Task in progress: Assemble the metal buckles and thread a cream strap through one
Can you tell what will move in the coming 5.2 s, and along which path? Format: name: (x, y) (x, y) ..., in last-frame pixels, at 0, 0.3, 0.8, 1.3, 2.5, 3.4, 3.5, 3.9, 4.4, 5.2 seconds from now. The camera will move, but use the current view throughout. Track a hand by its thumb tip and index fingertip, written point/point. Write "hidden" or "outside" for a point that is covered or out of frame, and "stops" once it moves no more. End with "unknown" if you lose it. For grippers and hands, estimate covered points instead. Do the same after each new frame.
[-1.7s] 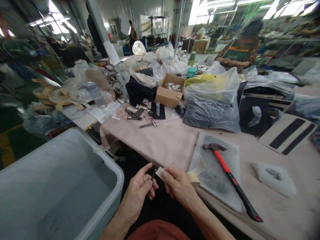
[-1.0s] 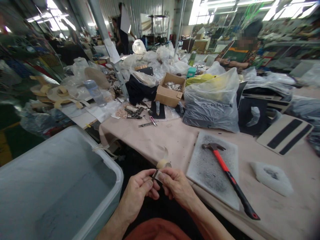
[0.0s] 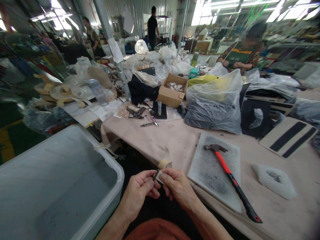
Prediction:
cream strap: (163, 166) (163, 166) (162, 166) (161, 166) (157, 174) (155, 176) (155, 176) (154, 178) (153, 180) (152, 185)
left hand: (155, 180)/(158, 173) (154, 181)/(158, 173) (153, 179)/(156, 173) (152, 180)/(156, 173) (151, 176)/(155, 170) (149, 177)/(152, 170) (149, 177)/(152, 170) (149, 178)/(154, 173) (147, 182)/(154, 171) (144, 180)/(151, 171)
right hand: (159, 173)/(157, 180) (159, 173)/(157, 182) (158, 173)/(156, 182) (157, 173)/(153, 180) (157, 171)/(155, 176) (156, 172)/(153, 175) (156, 172)/(152, 174) (155, 173)/(153, 177) (155, 172)/(154, 178) (151, 169)/(153, 174)

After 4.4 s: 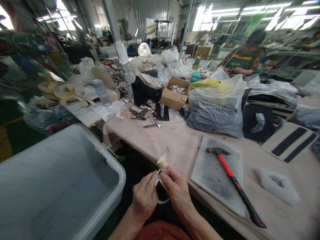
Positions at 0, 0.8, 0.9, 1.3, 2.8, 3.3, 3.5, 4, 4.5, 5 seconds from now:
cream strap: (159, 181) (158, 186) (158, 186) (160, 188) (159, 173) (158, 214) (157, 219) (159, 209) (161, 205) (164, 205)
left hand: (153, 183)/(160, 172) (149, 181)/(157, 172) (151, 180)/(158, 172) (156, 174)/(158, 184) (153, 174)/(157, 176) (151, 172)/(156, 171) (150, 173)/(156, 167) (155, 175)/(160, 165) (157, 176)/(163, 167) (157, 177)/(164, 168)
right hand: (161, 173)/(160, 179) (157, 170)/(158, 175) (158, 170)/(159, 175) (157, 173)/(156, 177) (155, 175)/(159, 182) (158, 173)/(158, 180) (158, 171)/(158, 178) (161, 168)/(160, 175) (162, 166)/(163, 174) (164, 165)/(164, 173)

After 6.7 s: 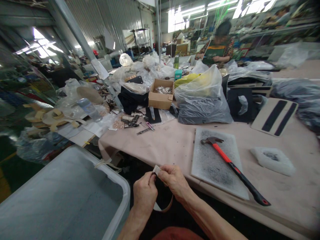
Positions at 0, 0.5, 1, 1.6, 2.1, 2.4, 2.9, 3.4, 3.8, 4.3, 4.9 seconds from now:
cream strap: (165, 209) (165, 207) (163, 196) (163, 192) (164, 206) (162, 205) (164, 206) (164, 194) (158, 185) (161, 191) (164, 189)
left hand: (152, 176)/(156, 176) (155, 175)/(157, 176) (155, 176)/(156, 173) (151, 175)/(155, 181) (150, 177)/(154, 178) (150, 176)/(154, 177) (151, 177)/(155, 179) (150, 178)/(153, 183) (150, 177)/(153, 181) (153, 177)/(156, 180) (153, 178)/(156, 184)
right hand: (158, 173)/(157, 179) (158, 171)/(157, 177) (157, 168)/(158, 175) (157, 173)/(158, 179) (154, 171)/(152, 178) (154, 170)/(153, 177) (155, 171)/(153, 178) (155, 174)/(154, 179) (151, 172)/(153, 176) (155, 172)/(153, 177) (159, 174)/(157, 180)

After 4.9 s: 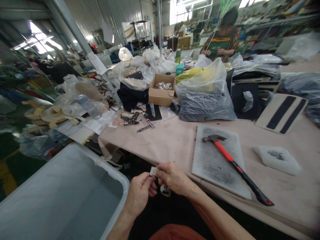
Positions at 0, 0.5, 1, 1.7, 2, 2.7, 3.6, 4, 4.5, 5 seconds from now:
cream strap: (163, 189) (156, 175) (152, 171) (160, 187) (160, 188) (167, 192) (159, 186) (159, 185) (157, 186) (155, 187)
left hand: (152, 177)/(156, 182) (149, 176)/(153, 183) (148, 175)/(153, 176) (151, 174)/(154, 178) (151, 173)/(153, 181) (150, 176)/(154, 182) (150, 174)/(154, 178) (152, 174)/(154, 179) (151, 175)/(152, 181) (148, 174)/(152, 168)
right hand: (159, 173)/(157, 179) (158, 178)/(155, 181) (153, 171)/(154, 182) (154, 172)/(155, 179) (153, 169)/(154, 176) (157, 175)/(156, 181) (155, 172)/(154, 180) (154, 172)/(153, 178) (152, 169)/(152, 175) (150, 170)/(151, 177)

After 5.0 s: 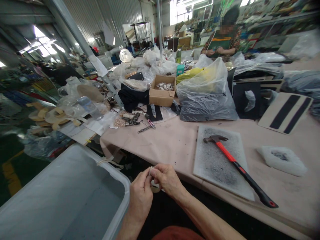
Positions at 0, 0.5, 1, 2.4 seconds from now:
cream strap: (155, 188) (157, 177) (152, 173) (152, 205)
small dark metal buckle: hidden (143, 172) (148, 179) hidden
left hand: (148, 175)/(153, 169) (142, 173)/(145, 168) (145, 174)/(148, 170) (154, 179)/(156, 184)
right hand: (151, 170)/(152, 178) (169, 184)/(161, 172) (152, 179)/(153, 183) (152, 170)/(152, 175)

